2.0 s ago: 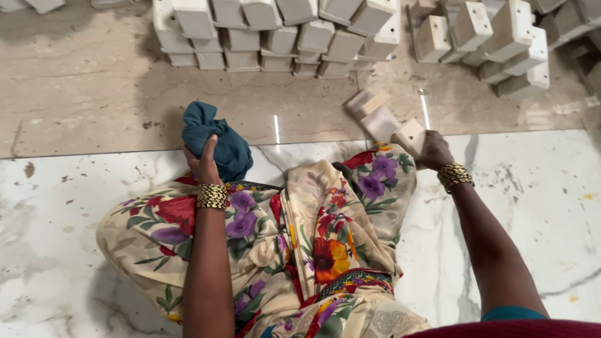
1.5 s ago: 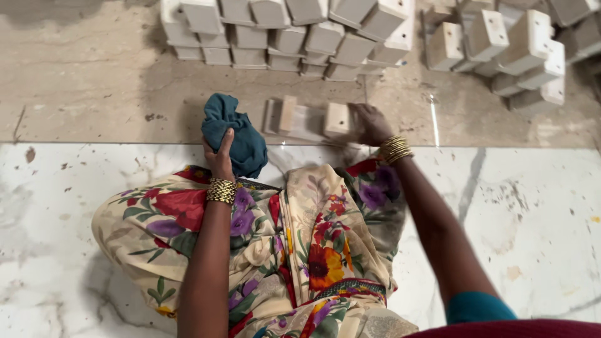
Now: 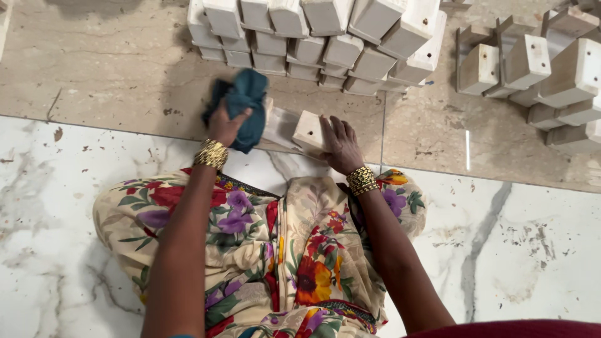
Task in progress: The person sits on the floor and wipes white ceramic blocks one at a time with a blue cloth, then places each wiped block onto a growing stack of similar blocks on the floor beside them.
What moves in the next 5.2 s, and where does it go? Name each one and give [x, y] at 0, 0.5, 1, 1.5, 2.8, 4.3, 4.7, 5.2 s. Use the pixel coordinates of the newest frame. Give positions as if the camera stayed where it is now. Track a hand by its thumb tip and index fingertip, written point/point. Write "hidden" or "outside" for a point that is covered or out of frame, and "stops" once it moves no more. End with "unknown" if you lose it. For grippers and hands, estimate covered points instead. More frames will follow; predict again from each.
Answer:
blue cloth: [239, 108] [241, 136] [319, 128] [323, 155] [443, 32] [276, 146] [193, 124] [210, 132]
cream block with two holes on a base: [295, 130] [294, 130] [276, 121] [281, 116] [290, 132] [274, 106] [294, 125] [345, 148]
left hand: [251, 109]/[233, 92] [262, 137]/[237, 127] [310, 118]/[324, 114] [274, 129]/[269, 122] [350, 159]/[332, 134] [219, 142]/[215, 134] [237, 142]/[217, 130] [232, 166]/[217, 133]
right hand: [320, 158]/[324, 116] [317, 159]/[325, 117] [324, 152]/[327, 113] [311, 178]/[292, 158] [410, 36]/[418, 18] [345, 112]/[342, 102] [312, 164]/[325, 116] [434, 155]/[428, 153]

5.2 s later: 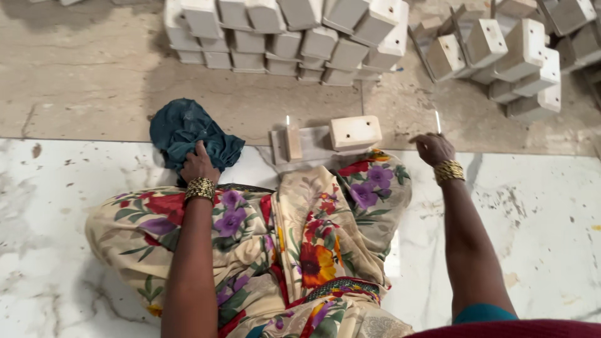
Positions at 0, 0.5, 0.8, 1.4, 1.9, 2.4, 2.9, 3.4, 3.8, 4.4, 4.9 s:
blue cloth: [193, 136] [247, 133] [234, 133] [260, 134] [261, 138] [259, 149] [256, 151] [255, 151] [254, 148] [253, 146] [257, 126]
cream block with two holes on a base: [327, 140] [318, 142] [361, 135] [414, 126] [410, 54] hidden hidden hidden hidden [405, 51] [405, 51]
cream block with two holes on a base: [441, 54] [441, 54] [441, 54] [441, 54] [441, 54] [441, 54] [441, 54] [441, 54] [441, 54] [432, 39] [426, 105]
left hand: [218, 168]/[200, 137] [250, 167]/[248, 141] [239, 167]/[235, 142] [265, 171]/[262, 145] [263, 181]/[262, 150] [262, 189]/[261, 159] [258, 194]/[258, 160] [260, 195]/[257, 159] [261, 187]/[256, 156] [258, 192]/[255, 157] [263, 164]/[260, 136]
right hand: [410, 137]/[405, 136] [343, 155]/[338, 116] [383, 159]/[393, 124] [407, 150]/[442, 127] [407, 47]/[427, 39] outside/[397, 1] outside outside outside/[396, 4] [431, 42]/[449, 33] [410, 131]/[439, 102]

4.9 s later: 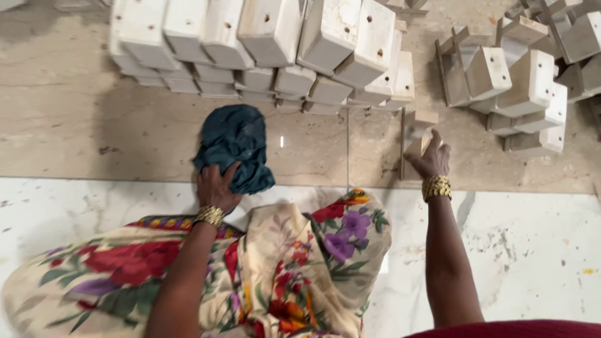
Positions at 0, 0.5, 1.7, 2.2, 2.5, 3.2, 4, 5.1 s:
blue cloth: [235, 148] [203, 150] [227, 186] [252, 159] [231, 175] [269, 161] [193, 183] [222, 188]
cream block with two holes on a base: [420, 139] [335, 164] [260, 159] [269, 154] [258, 162] [259, 172] [260, 184] [442, 93]
left hand: [241, 190]/[237, 160] [198, 168]/[185, 157] [229, 194]/[219, 171] [258, 165]/[259, 136] [242, 194]/[246, 177] [279, 167]/[279, 142] [209, 180]/[202, 156] [233, 191]/[215, 170]
right hand: [402, 157]/[435, 127] [346, 172]/[354, 137] [273, 177]/[279, 138] [288, 172]/[283, 142] [273, 178]/[279, 141] [272, 185]/[276, 141] [278, 189]/[274, 154] [442, 96]/[465, 94]

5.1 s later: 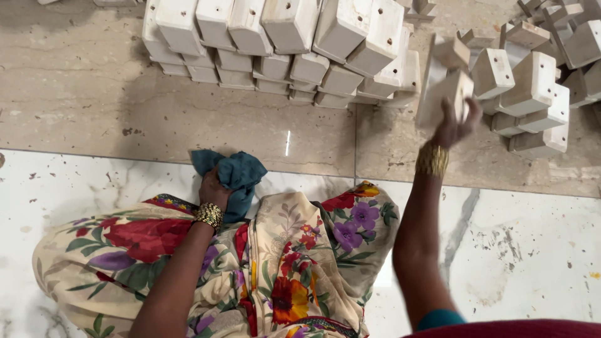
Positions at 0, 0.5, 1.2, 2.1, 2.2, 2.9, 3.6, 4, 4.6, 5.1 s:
blue cloth: [233, 178] [237, 174] [300, 150] [271, 170] [272, 170] [282, 163] [276, 164] [249, 173] [255, 171] [249, 176]
cream block with two holes on a base: [447, 86] [416, 67] [416, 67] [416, 67] [416, 67] [416, 67] [416, 67] [416, 67] [416, 67] hidden
white block with two holes: [378, 38] [378, 38] [378, 38] [378, 38] [378, 38] [378, 38] [378, 38] [378, 38] [382, 27] [441, 35]
left hand: [243, 182]/[227, 161] [242, 171]/[231, 157] [251, 199]/[233, 196] [267, 213]/[252, 211] [267, 213]/[252, 211] [257, 180]/[250, 169] [245, 181]/[240, 162] [253, 170]/[246, 155] [251, 178]/[243, 152] [243, 181]/[233, 159]
right hand: [447, 92]/[469, 91] [390, 113]/[411, 103] [302, 155]/[303, 128] [281, 183]/[263, 160] [283, 184]/[266, 162] [286, 181]/[273, 155] [270, 188]/[260, 157] [257, 196]/[254, 154] [350, 56]/[396, 27] [415, 57]/[456, 47]

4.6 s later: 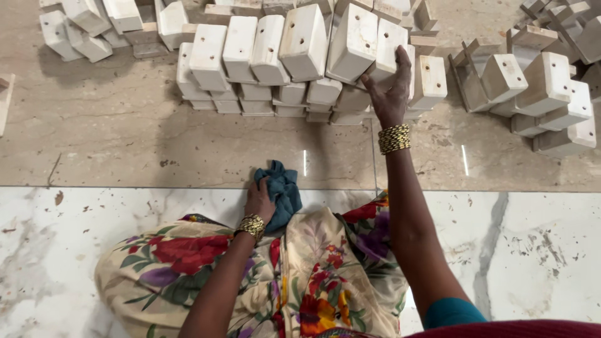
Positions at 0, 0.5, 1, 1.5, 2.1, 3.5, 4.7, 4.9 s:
white block with two holes: [390, 49] [447, 49] [444, 61] stops
white block with two holes: [354, 41] [354, 41] [354, 41] [358, 39] [405, 52] stops
white block with two holes: [304, 41] [304, 41] [304, 41] [304, 41] [304, 41] [366, 48] [370, 62] [370, 62]
left hand: [275, 199]/[267, 174] [268, 202]/[257, 182] [264, 202]/[251, 183] [268, 198]/[252, 180] [267, 199]/[251, 181] [274, 196]/[261, 174] stops
right hand: [361, 77]/[402, 46] [424, 71]/[464, 57] [424, 89]/[454, 68] [323, 65]/[358, 41] [375, 78]/[401, 61] [350, 80]/[365, 34] [400, 92]/[400, 35] [371, 70]/[363, 30]

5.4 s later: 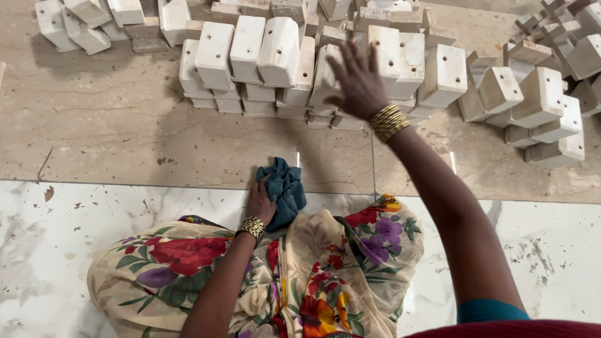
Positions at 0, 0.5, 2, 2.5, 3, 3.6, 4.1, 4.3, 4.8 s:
blue cloth: [282, 191] [285, 189] [290, 178] [282, 184] [298, 178] [314, 173] [297, 159] [305, 167] [345, 167]
white block with rounded edges: [279, 51] [279, 51] [282, 49] [290, 74] [301, 110] [255, 179] [255, 183] [259, 188] [267, 183]
left hand: [276, 195]/[267, 174] [283, 191]/[269, 169] [280, 71]/[254, 35] unknown
right hand: [321, 101]/[327, 53] [330, 75]/[314, 60] [302, 191]/[296, 166] [292, 202]/[281, 175] [300, 191]/[307, 162] [320, 190]/[321, 162] [281, 179]/[276, 166] [291, 183]/[291, 168] [352, 180]/[340, 167]

